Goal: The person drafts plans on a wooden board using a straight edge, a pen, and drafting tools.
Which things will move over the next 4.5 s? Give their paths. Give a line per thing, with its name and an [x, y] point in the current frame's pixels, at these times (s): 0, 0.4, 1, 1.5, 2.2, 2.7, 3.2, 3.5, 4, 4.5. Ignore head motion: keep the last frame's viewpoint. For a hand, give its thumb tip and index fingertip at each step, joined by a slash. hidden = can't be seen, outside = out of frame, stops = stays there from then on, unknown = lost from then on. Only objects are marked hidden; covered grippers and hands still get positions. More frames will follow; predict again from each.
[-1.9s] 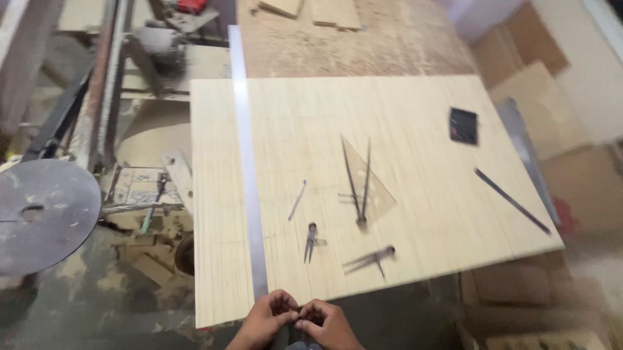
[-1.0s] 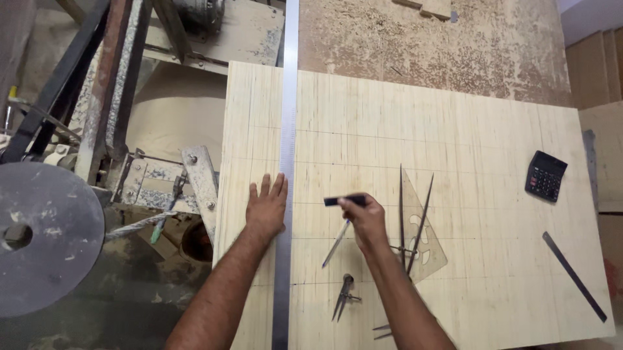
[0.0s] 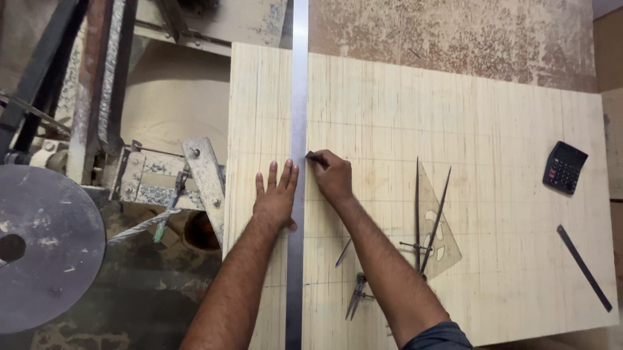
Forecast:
small dark blue blade: [315, 157] [315, 192] [317, 162] [317, 157] [316, 158] [318, 161] [313, 192] [319, 162] [315, 187] [315, 181]
right hand: [312, 159]/[312, 155] [314, 191]/[313, 186] [314, 162]/[313, 159] [313, 161]/[315, 157] [311, 159]/[313, 156] [313, 166]/[317, 164] [310, 190]/[309, 187] [315, 166]/[317, 164] [313, 187]/[311, 182] [313, 180]/[312, 177]

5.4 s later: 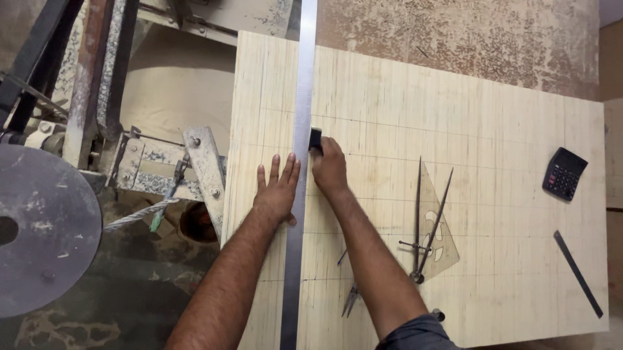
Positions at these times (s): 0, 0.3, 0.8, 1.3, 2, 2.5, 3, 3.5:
small dark blue blade: [315, 142] [315, 171] [316, 169] [313, 182] [312, 193] [314, 195] [315, 171] [332, 171]
right hand: [314, 150]/[318, 147] [312, 176]/[316, 174] [312, 170]/[313, 167] [313, 179]/[310, 174] [312, 192]/[309, 187] [313, 187]/[311, 182] [311, 172]/[313, 169] [322, 181]/[326, 177]

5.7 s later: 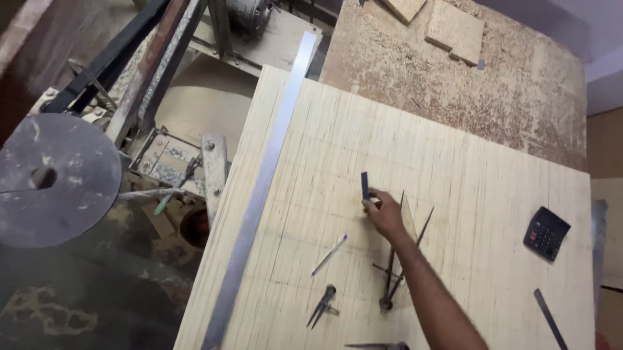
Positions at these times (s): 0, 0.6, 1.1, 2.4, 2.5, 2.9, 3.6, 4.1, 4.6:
long steel ruler: [264, 180] [254, 193] [254, 193] [254, 193] [254, 193] [251, 199] [271, 207] stops
ballpoint pen with blue end: [329, 255] [328, 254] [335, 245] [335, 245] [335, 245] [335, 245] [323, 242] [286, 284] [271, 297]
small metal divider: [323, 304] [323, 304] [323, 304] [323, 315] [324, 319] [320, 309] stops
left hand: [195, 341]/[178, 334] [247, 318]/[243, 292] [297, 245]/[283, 208] outside [262, 342]/[253, 348] [215, 297]/[228, 249] [236, 277]/[256, 208] [235, 275]/[256, 207] [238, 272]/[262, 205]
right hand: [364, 201]/[368, 192] [325, 257]/[332, 264] [318, 345]/outside [319, 310]/[328, 294] [321, 311]/[330, 297] [349, 333]/[354, 329] [300, 252]/[302, 254] [255, 285]/[257, 280] [248, 294]/[248, 289]

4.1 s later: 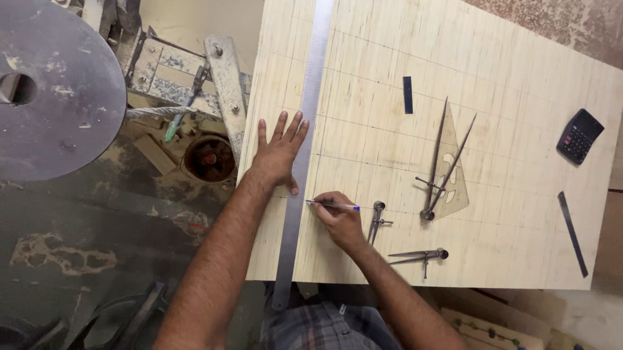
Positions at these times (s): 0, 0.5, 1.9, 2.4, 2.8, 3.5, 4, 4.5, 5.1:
long steel ruler: [308, 126] [308, 127] [310, 109] [311, 108] [310, 106] [309, 109] [305, 108] [305, 112] [300, 106]
ballpoint pen with blue end: [333, 204] [322, 218] [349, 84] [349, 85] [349, 77] [338, 124] [337, 165] [321, 207] [352, 212]
left hand: [291, 198]/[306, 122] [294, 195]/[313, 119] [289, 183]/[317, 105] [294, 185]/[318, 105] [292, 185]/[318, 105] [294, 185]/[318, 105] [293, 185]/[316, 105] [292, 186]/[316, 108] [294, 182]/[318, 103]
right hand: [317, 206]/[317, 202] [316, 215]/[314, 210] [352, 79]/[350, 74] [349, 79]/[346, 73] [349, 71]/[346, 66] [340, 119]/[339, 114] [339, 163]/[337, 158] [327, 205]/[324, 198] [355, 206]/[355, 194]

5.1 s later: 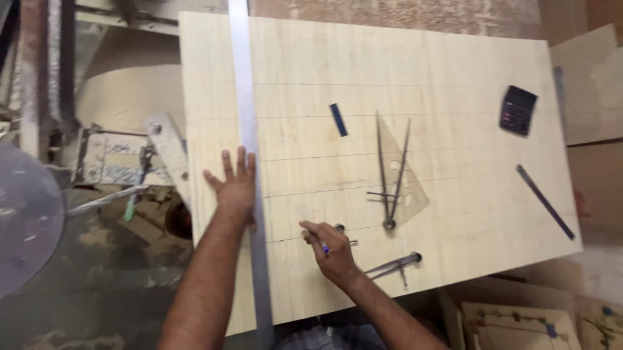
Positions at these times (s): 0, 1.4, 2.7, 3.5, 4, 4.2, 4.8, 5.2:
long steel ruler: [249, 156] [374, 135] [341, 154] stops
ballpoint pen with blue end: [319, 240] [416, 181] [380, 178] [381, 134] [374, 89] [374, 89] [363, 90] [384, 131]
small metal divider: [340, 239] [411, 204] [384, 202] [378, 164] [370, 114] [371, 114] [365, 115] [380, 168]
left hand: [251, 230]/[252, 153] [370, 200]/[374, 131] [343, 216]/[337, 145] stops
right hand: [306, 238]/[302, 227] [408, 205]/[413, 193] [384, 202]/[378, 195] [381, 166]/[376, 152] [374, 114]/[371, 107] [374, 113]/[370, 107] [369, 113]/[363, 105] [384, 156]/[378, 137]

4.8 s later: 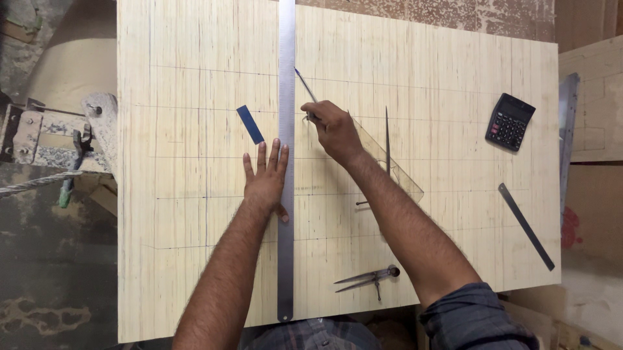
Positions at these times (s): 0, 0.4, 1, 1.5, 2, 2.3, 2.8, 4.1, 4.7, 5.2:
ballpoint pen with blue end: [307, 88] [334, 136] [332, 238] [328, 228] [315, 237] [317, 238] [319, 237] [334, 141] [336, 167] [319, 213]
small metal divider: [311, 117] [329, 176] [332, 182] stops
left hand: [280, 225]/[285, 147] [278, 223]/[282, 147] [278, 223]/[284, 148] [278, 223]/[285, 148] [281, 222]/[287, 146] [285, 216]/[292, 141] [288, 213]/[293, 138] stops
right hand: [312, 116]/[305, 107] [331, 164]/[326, 143] [327, 238]/[323, 233] [319, 228]/[318, 225] [307, 235]/[305, 230] [307, 235]/[304, 230] [310, 235]/[307, 229] [333, 137]/[328, 139] [330, 166]/[327, 169] [315, 216]/[313, 207]

